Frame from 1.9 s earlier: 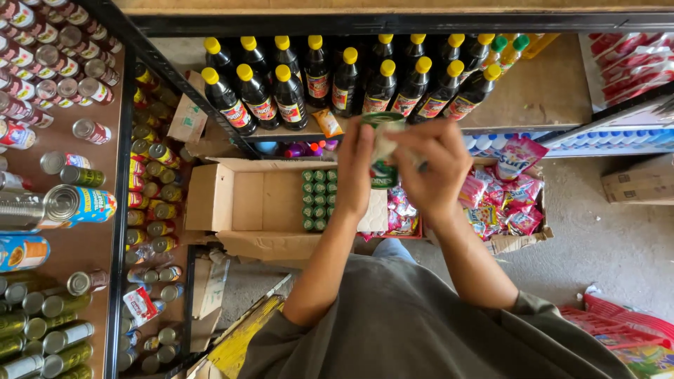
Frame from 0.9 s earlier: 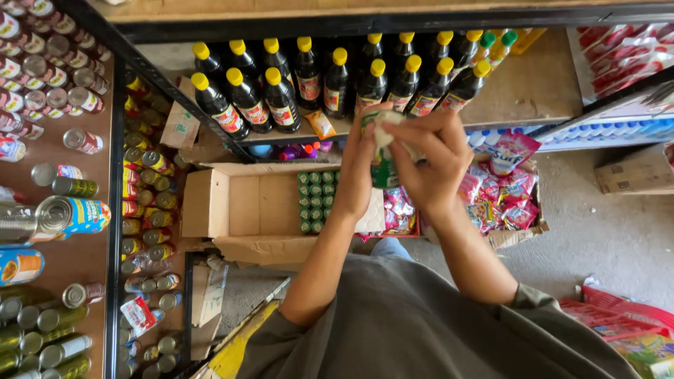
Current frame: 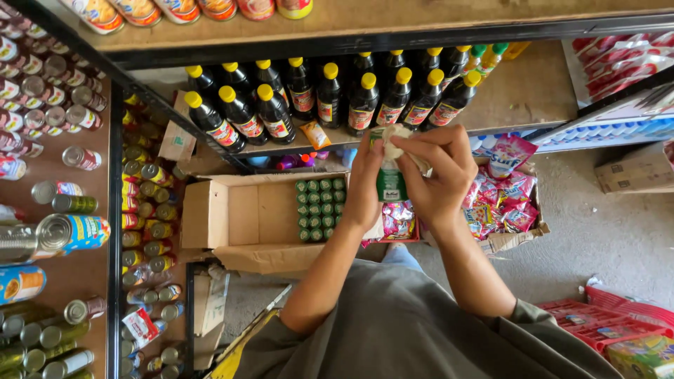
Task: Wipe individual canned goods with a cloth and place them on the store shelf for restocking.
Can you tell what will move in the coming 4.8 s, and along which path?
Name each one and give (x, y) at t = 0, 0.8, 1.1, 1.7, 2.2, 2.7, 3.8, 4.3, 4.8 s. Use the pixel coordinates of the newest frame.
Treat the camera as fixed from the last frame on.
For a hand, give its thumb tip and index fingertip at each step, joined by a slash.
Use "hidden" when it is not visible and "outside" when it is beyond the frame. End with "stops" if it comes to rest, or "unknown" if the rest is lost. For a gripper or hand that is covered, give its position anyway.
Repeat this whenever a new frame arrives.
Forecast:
green sardine can: (389, 171) (490, 148) (486, 112) (497, 140) (483, 134) (477, 120) (479, 137) (472, 141) (467, 114)
small off-white cloth: (397, 144) (529, 119) (502, 146) (525, 99) (513, 115) (486, 141) (508, 111) (504, 108) (476, 140)
left hand: (378, 140)/(389, 121) (497, 115)/(484, 92) (493, 91)/(481, 71) (492, 104)/(499, 96) (490, 99)/(478, 88) (470, 104)/(484, 100) (487, 105)/(493, 90) (454, 113)/(466, 108) (464, 95)/(456, 73)
right hand: (401, 146)/(398, 140) (535, 123)/(536, 115) (507, 154)/(505, 144) (529, 100)/(533, 93) (515, 123)/(515, 117) (492, 146)/(492, 137) (514, 115)/(514, 105) (503, 116)/(504, 105) (483, 142)/(480, 135)

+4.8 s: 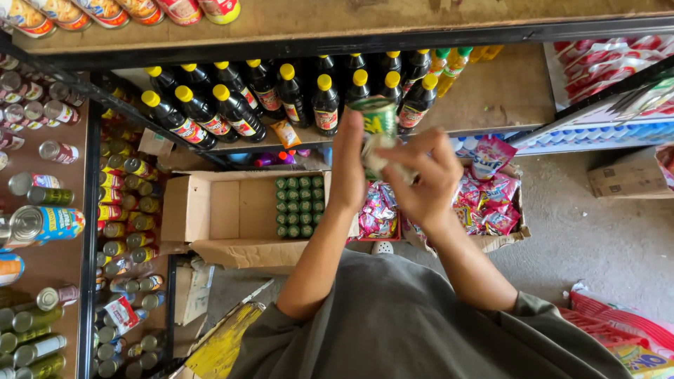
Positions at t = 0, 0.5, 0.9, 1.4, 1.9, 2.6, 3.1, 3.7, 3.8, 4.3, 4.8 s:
green sardine can: (375, 128) (360, 125) (362, 122) (367, 128) (384, 143) (362, 127) (363, 135) (377, 142) (384, 148) (374, 145) (378, 152)
small off-white cloth: (377, 155) (368, 164) (368, 157) (372, 159) (394, 121) (373, 163) (383, 160) (400, 145) (399, 141) (380, 164) (392, 153)
left hand: (360, 110)/(370, 87) (341, 111)/(353, 100) (344, 118)/(345, 101) (350, 114)/(369, 103) (372, 112)/(370, 102) (347, 115)/(359, 101) (353, 120)/(370, 112) (399, 148)/(390, 113) (401, 157)/(394, 122) (396, 143)/(383, 119) (403, 151)/(391, 126)
right hand: (384, 157)/(380, 150) (375, 169)/(369, 160) (372, 163)/(368, 154) (378, 162)/(375, 155) (397, 124)/(399, 118) (372, 166)/(372, 158) (384, 154)/(384, 154) (409, 146)/(402, 141) (407, 134)/(400, 132) (389, 162)/(385, 158) (400, 138)/(392, 140)

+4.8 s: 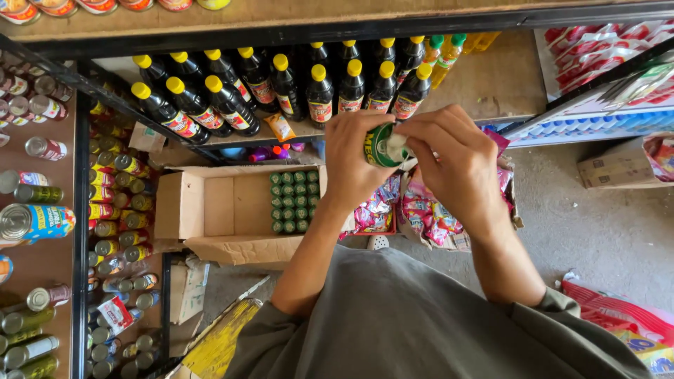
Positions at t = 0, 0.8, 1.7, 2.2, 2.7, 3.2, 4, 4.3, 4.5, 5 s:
green sardine can: (382, 145) (370, 138) (366, 141) (381, 149) (358, 116) (367, 123) (374, 125) (381, 126) (384, 125) (379, 122)
small off-white cloth: (398, 145) (390, 143) (380, 140) (388, 138) (384, 145) (387, 131) (385, 143) (397, 138) (395, 142) (386, 152)
left hand: (407, 145)/(396, 118) (393, 128)/(379, 108) (377, 122)/(366, 112) (402, 133)/(387, 118) (323, 94)/(349, 90) (350, 100)/(380, 104) (355, 96)/(372, 109) (361, 100)/(376, 111) (366, 97)/(380, 106) (365, 94)/(379, 101)
right hand: (406, 130)/(399, 132) (396, 139)/(390, 134) (391, 135)/(385, 114) (396, 129)/(391, 123) (395, 143)/(384, 137) (376, 147)/(378, 136) (389, 145)/(380, 149) (403, 136)/(394, 138) (400, 143)/(392, 147) (389, 149)/(381, 152)

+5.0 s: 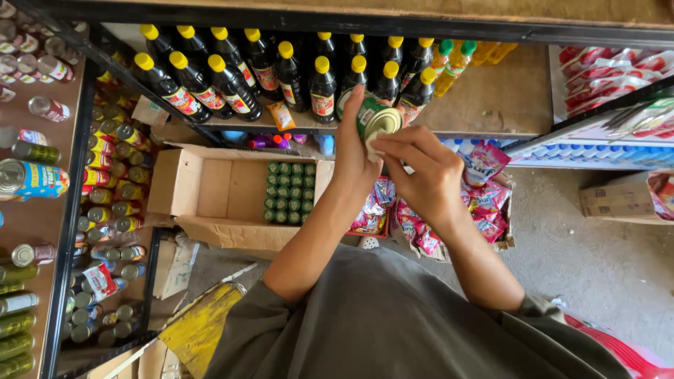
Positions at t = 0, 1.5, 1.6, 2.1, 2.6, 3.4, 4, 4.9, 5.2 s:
green sardine can: (376, 119) (332, 106) (329, 109) (333, 120) (303, 122) (341, 94) outside outside hidden
small off-white cloth: (376, 146) (323, 117) (322, 114) (326, 116) (286, 142) outside outside outside outside
left hand: (365, 88)/(379, 98) (313, 77)/(330, 87) (311, 80)/(329, 90) (311, 88)/(332, 98) (281, 90)/(305, 100) (359, 103)/(347, 50) outside outside (344, 42)/(334, 21)
right hand: (379, 144)/(370, 146) (337, 118)/(319, 116) (332, 114)/(317, 112) (337, 116)/(321, 115) (293, 145)/(279, 148) (367, 95)/(359, 69) outside outside outside

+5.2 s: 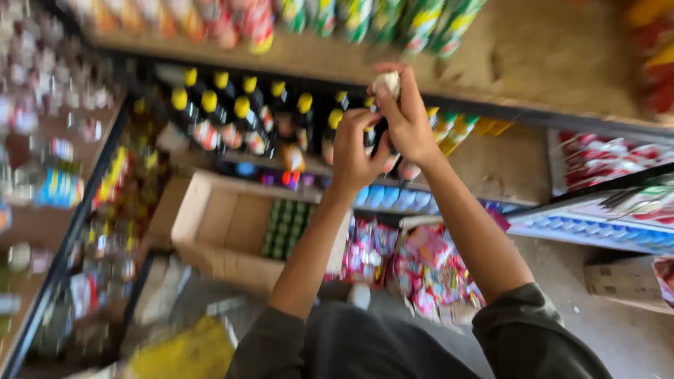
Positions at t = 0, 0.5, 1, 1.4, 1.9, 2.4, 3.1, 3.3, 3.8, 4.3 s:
small off-white cloth: (388, 84) (283, 201) (307, 226) (319, 241) (311, 227) (317, 187) (371, 149) (352, 179) (344, 168) (355, 141)
green sardine can: (268, 249) (268, 249) (280, 270) (285, 276) (269, 239) (301, 175) (350, 159) (325, 133) (318, 139) (329, 155)
left hand: (384, 132)/(378, 116) (266, 227)/(266, 222) (277, 274)/(271, 264) (290, 273)/(289, 271) (286, 247)/(270, 233) (299, 181)/(300, 163) (346, 153)/(371, 135) (316, 132)/(341, 112) (325, 138)/(354, 130) (335, 138)/(355, 126)
right hand: (382, 88)/(378, 71) (280, 200)/(276, 201) (304, 227)/(302, 224) (315, 240)/(313, 238) (308, 231)/(306, 225) (317, 215)/(307, 189) (337, 217)/(359, 148) (316, 244)/(335, 182) (315, 233)/(339, 171) (315, 212)/(347, 144)

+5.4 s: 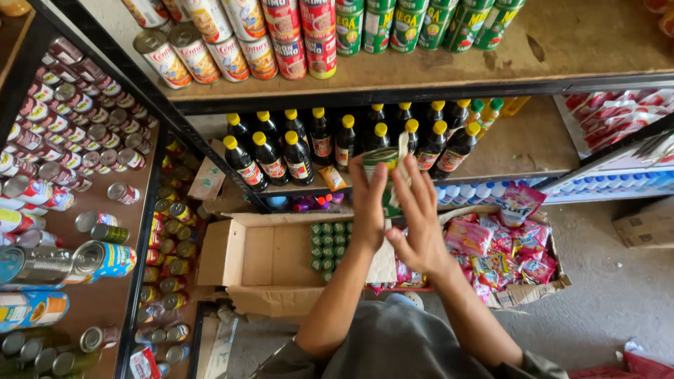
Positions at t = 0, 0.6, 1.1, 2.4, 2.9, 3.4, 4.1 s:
small off-white cloth: (403, 151) (393, 161) (387, 184) (387, 167) (382, 175) (383, 184) (378, 165)
green sardine can: (384, 179) (378, 182) (369, 184) (371, 179) (373, 167) (371, 174) (370, 189)
left hand: (388, 169)/(377, 152) (367, 172)/(378, 158) (362, 176)/(370, 155) (363, 168)/(371, 150) (363, 161)/(374, 142) (358, 162)/(380, 151) (360, 171)/(374, 162)
right hand: (387, 239)/(392, 172) (375, 250)/(379, 189) (374, 264)/(374, 212) (373, 245)/(374, 194) (366, 249)/(369, 201) (371, 255)/(370, 210) (367, 239)/(368, 191)

